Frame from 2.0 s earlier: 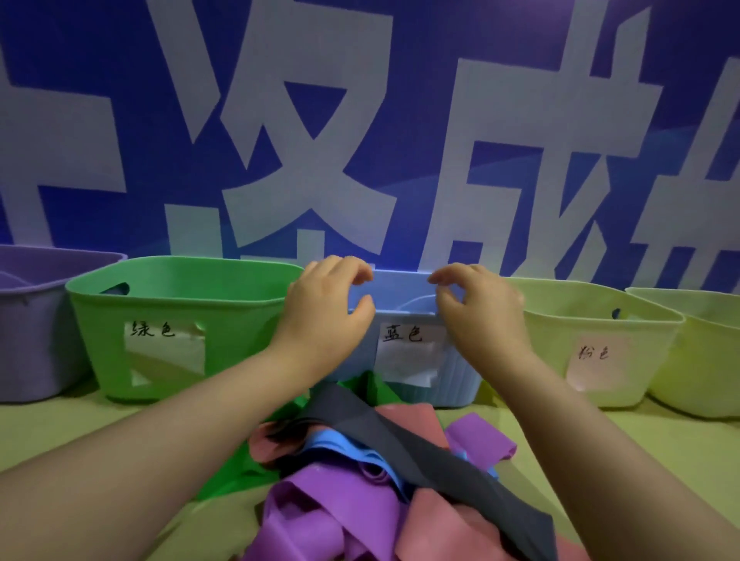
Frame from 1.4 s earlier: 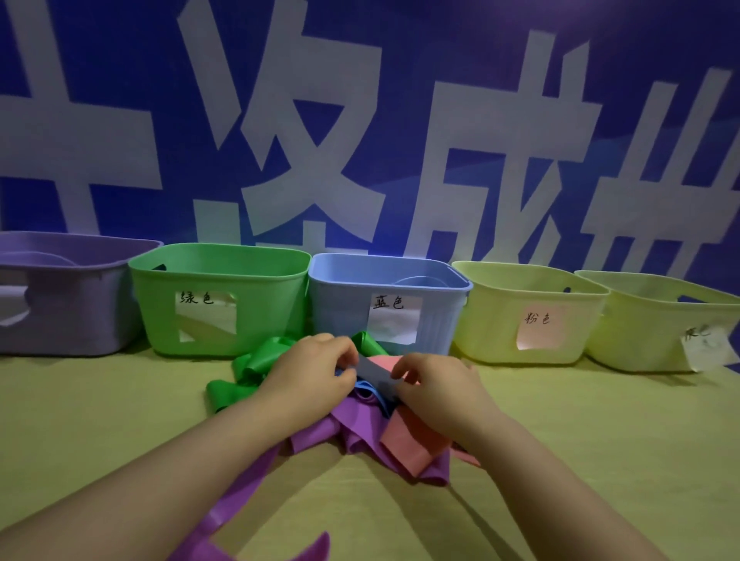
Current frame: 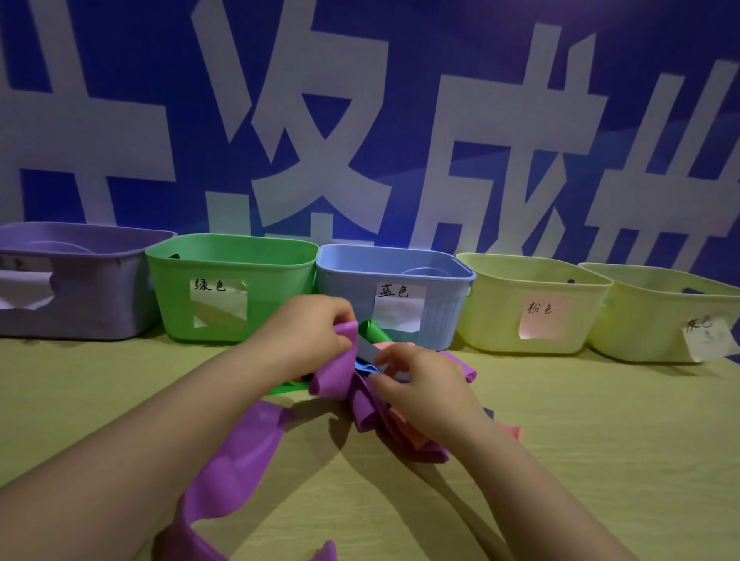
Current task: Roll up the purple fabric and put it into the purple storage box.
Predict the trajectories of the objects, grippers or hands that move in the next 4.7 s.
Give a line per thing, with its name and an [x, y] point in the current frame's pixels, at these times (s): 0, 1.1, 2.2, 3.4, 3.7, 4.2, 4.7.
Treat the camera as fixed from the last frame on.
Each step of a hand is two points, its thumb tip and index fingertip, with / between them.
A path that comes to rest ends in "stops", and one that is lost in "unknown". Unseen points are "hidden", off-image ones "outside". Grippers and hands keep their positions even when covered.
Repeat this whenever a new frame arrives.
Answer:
purple fabric band: [336, 364] [355, 375] [374, 339] [341, 321] [332, 314] [337, 324] [352, 349]
left hand: [349, 333]/[353, 327] [358, 344]/[371, 339] [354, 359]/[356, 344] [321, 299]/[321, 297] [302, 297]/[302, 285] [304, 299]/[299, 286] [306, 298]/[321, 306]
right hand: [371, 364]/[368, 356] [360, 346]/[362, 335] [410, 301]/[391, 314] [383, 391]/[373, 392] [392, 387]/[389, 397] [394, 335]/[398, 335] [401, 354]/[401, 350]

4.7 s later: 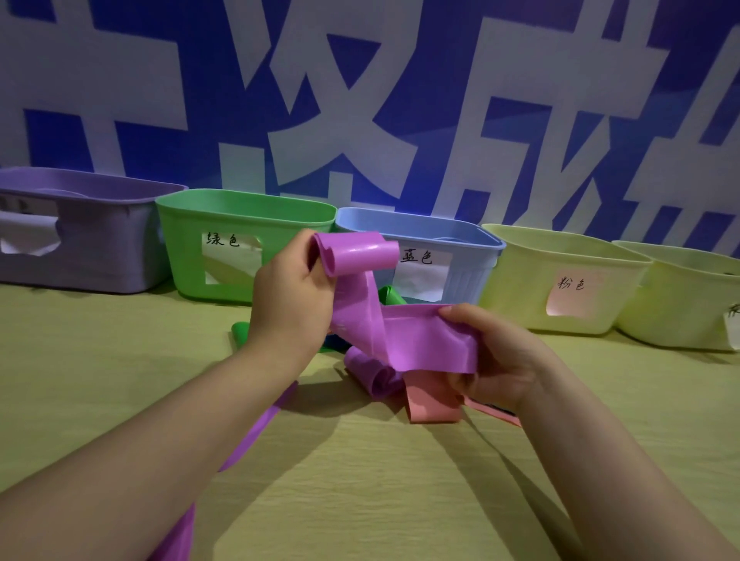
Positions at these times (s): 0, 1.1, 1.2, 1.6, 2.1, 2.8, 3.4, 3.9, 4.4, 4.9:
purple fabric band: [376, 310] [405, 351] [405, 353] [388, 351] [389, 358] [386, 361] [386, 369] stops
left hand: [329, 251]/[346, 258] [403, 327]/[410, 318] [398, 339]/[411, 323] [404, 267]/[413, 285] [404, 296]/[421, 293] [406, 297]/[411, 296] [403, 307]/[417, 290] [387, 300]/[397, 293] [389, 302]/[400, 296] [412, 314]/[430, 298]
right hand: [430, 318]/[428, 315] [439, 274]/[415, 274] [423, 289]/[421, 266] [404, 315]/[416, 264] [404, 300]/[403, 296] [408, 288]/[400, 312] [406, 304]/[401, 303] [400, 305]/[398, 294] [401, 304]/[404, 314] [408, 316]/[408, 320]

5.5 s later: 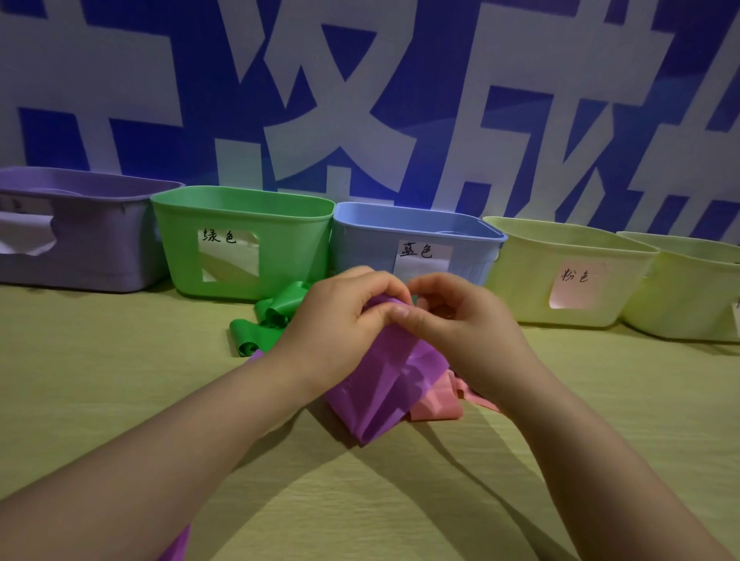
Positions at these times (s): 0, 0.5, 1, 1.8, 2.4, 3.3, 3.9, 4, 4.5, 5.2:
purple fabric band: [385, 372] [390, 365] [383, 386] [392, 367] [397, 365] [397, 366] [401, 359] stops
left hand: [405, 304]/[414, 305] [412, 317]/[422, 303] [430, 338]/[435, 327] [416, 312]/[407, 304] [421, 328]/[428, 293] [408, 323]/[418, 301] [407, 316]/[420, 276] [404, 315]/[415, 277] [415, 308]/[410, 313] [429, 330]/[422, 307]
right hand: [382, 307]/[389, 304] [405, 305]/[407, 314] [394, 340]/[403, 346] [412, 311]/[393, 328] [419, 327]/[392, 331] [404, 333]/[398, 334] [400, 327]/[423, 312] [398, 326]/[413, 315] [406, 318]/[390, 325] [400, 310]/[390, 324]

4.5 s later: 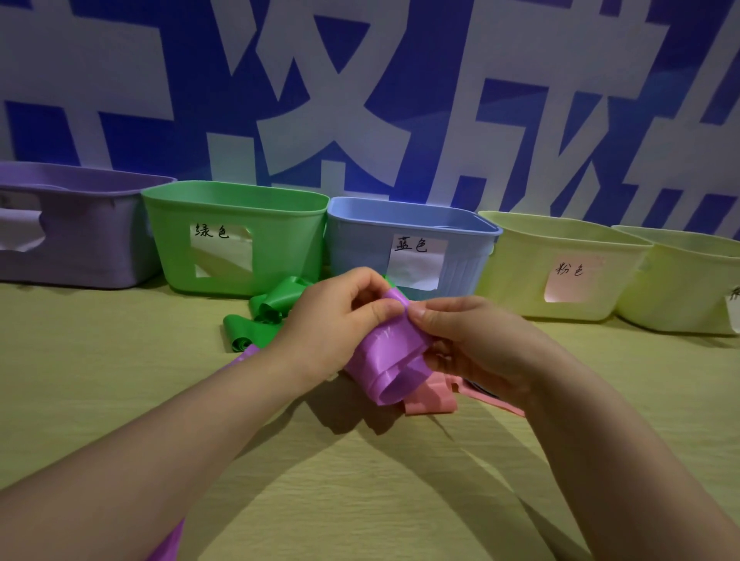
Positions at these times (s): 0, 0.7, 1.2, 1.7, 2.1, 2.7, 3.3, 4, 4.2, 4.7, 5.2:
purple fabric band: [390, 352] [392, 353] [396, 349] [397, 350] [394, 338] [395, 342] [398, 320] [391, 336] [391, 341] stops
left hand: [408, 301]/[403, 306] [422, 323]/[415, 300] [436, 318]/[426, 301] [428, 331]/[423, 301] [421, 309]/[421, 281] [424, 316]/[409, 301] [422, 320]/[408, 279] [407, 299]/[403, 301] [407, 305]/[408, 302] [419, 292]/[392, 308] [412, 284]/[395, 307]
right hand: [400, 311]/[384, 319] [393, 303]/[384, 317] [410, 322]/[386, 323] [410, 317]/[383, 320] [407, 306]/[387, 304] [405, 327]/[378, 312] [408, 309]/[399, 311] [401, 322]/[385, 319] [395, 319]/[383, 323] [401, 326]/[386, 316] [397, 313]/[378, 321]

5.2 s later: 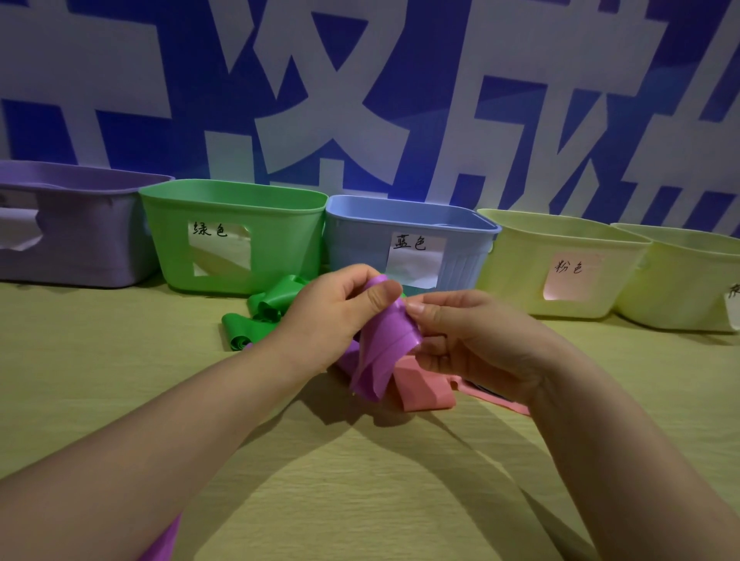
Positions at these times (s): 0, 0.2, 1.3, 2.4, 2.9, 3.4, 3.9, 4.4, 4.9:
purple fabric band: [385, 339] [376, 350] [389, 331] [389, 304] [388, 291] [385, 287] [382, 280] [380, 280] [352, 256]
left hand: [411, 281]/[394, 305] [404, 289]/[385, 313] [411, 268]/[381, 298] [413, 288]/[391, 273] [412, 302]/[388, 270] [405, 283]/[351, 295] [391, 271]/[347, 295] [399, 254]/[353, 298] [381, 232]/[321, 274]
right hand: [396, 311]/[377, 319] [390, 335]/[380, 323] [398, 293]/[395, 290] [399, 290]/[397, 278] [408, 271]/[391, 294] [412, 254]/[384, 278] [389, 298]/[386, 270] [384, 295]/[385, 265] [361, 276]/[357, 246]

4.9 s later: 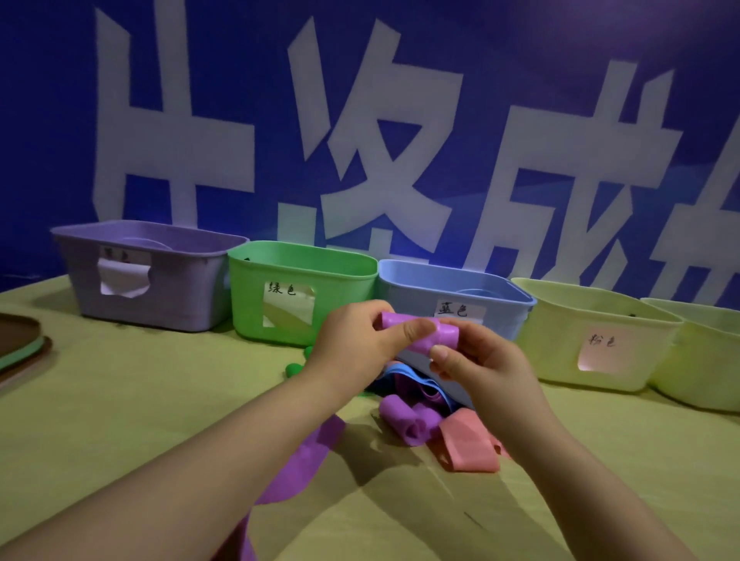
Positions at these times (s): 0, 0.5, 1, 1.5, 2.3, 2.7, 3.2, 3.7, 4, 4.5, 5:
purple fabric band: [421, 332] [190, 279] [21, 226] [83, 202] [173, 220] [178, 248] hidden hidden hidden hidden hidden
purple fabric band with curled end: [409, 419] [409, 419] [409, 419] [409, 419] [409, 419] [409, 419] [409, 419] [409, 419] [409, 419] [409, 419] [424, 408]
left hand: [452, 320]/[390, 342] [192, 259]/[189, 290] outside/[31, 237] [60, 167]/[78, 203] [133, 249]/[149, 242] [131, 254]/[148, 251] [172, 234]/[187, 222] [360, 300]/[367, 308] [442, 350]/[448, 362] [400, 406]/[424, 402] [410, 387]/[419, 380]
right hand: [425, 347]/[426, 324] [204, 295]/[192, 267] [41, 243]/[28, 215] [88, 210]/[80, 189] [172, 223]/[184, 213] [170, 240]/[179, 222] [195, 234]/[185, 238] [371, 296]/[362, 306] [459, 346]/[457, 357] [451, 366]/[440, 371] [440, 374]/[432, 377]

